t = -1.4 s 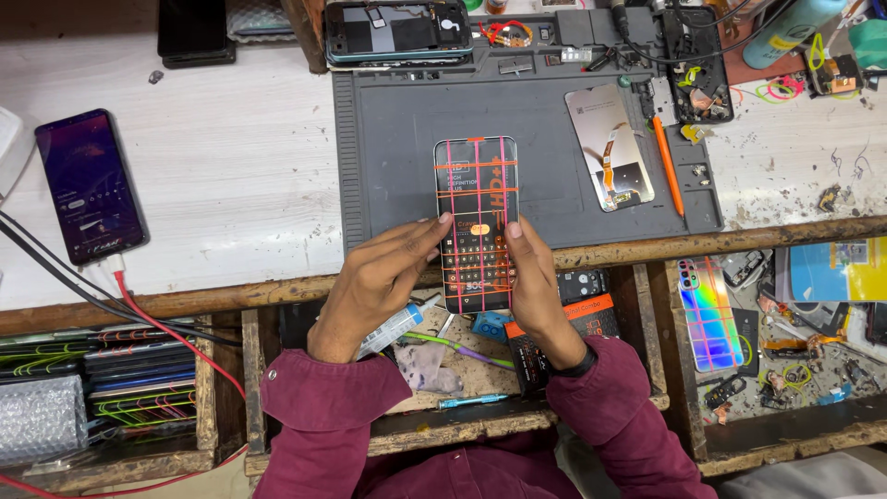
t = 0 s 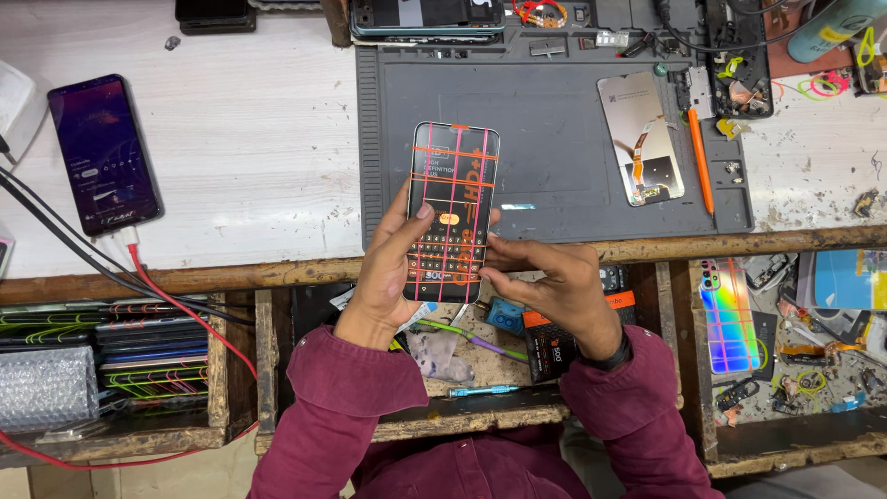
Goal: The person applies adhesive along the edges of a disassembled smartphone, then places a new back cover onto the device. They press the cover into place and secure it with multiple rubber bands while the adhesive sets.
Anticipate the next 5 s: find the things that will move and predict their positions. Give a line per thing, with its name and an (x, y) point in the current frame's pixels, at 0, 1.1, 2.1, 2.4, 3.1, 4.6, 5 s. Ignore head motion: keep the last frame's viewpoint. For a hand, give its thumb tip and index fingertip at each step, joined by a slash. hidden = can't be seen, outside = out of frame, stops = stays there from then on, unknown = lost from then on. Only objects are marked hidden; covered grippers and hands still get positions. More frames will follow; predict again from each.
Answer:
smartphone wrapped in rubber bands: (452, 212) (428, 198) (419, 199) (420, 195) (423, 187) (533, 192) (523, 216)
left hand: (432, 205)/(443, 160) (399, 193)/(416, 150) (395, 197)/(405, 148) (371, 193)/(416, 149) (312, 182)/(417, 134) (444, 202)/(454, 160) (491, 243)/(479, 170)
right hand: (487, 275)/(492, 241) (487, 265)/(489, 249) (465, 285)/(475, 255) (473, 280)/(481, 242) (493, 216)/(495, 177) (605, 196)/(508, 176) (529, 216)/(514, 182)

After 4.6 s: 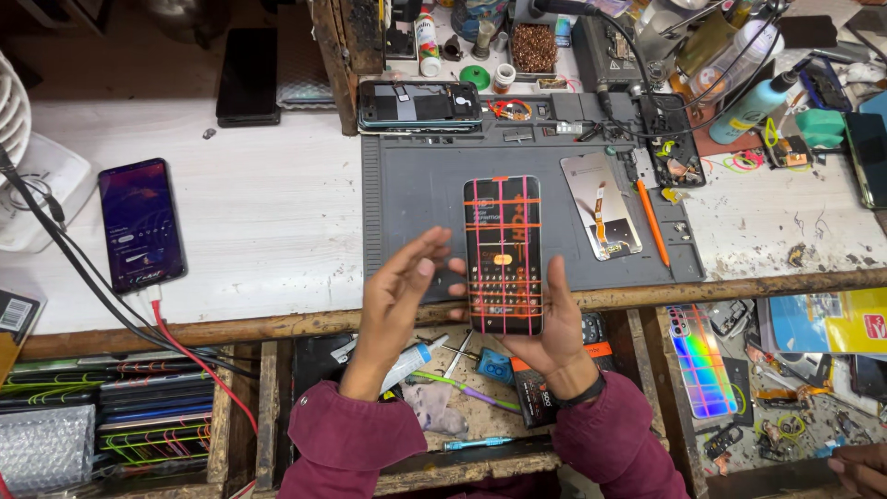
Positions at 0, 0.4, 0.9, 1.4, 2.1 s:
smartphone wrapped in rubber bands: (503, 255) (497, 276) (496, 277) (482, 277) (486, 277)
left hand: (430, 266)/(437, 232) (471, 300)/(458, 240) (469, 303)/(458, 244) (447, 280)/(446, 243) (455, 282)/(449, 241)
right hand: (561, 257)/(481, 243) (502, 276)/(488, 249) (509, 274)/(486, 256) (488, 295)/(486, 247) (501, 287)/(495, 256)

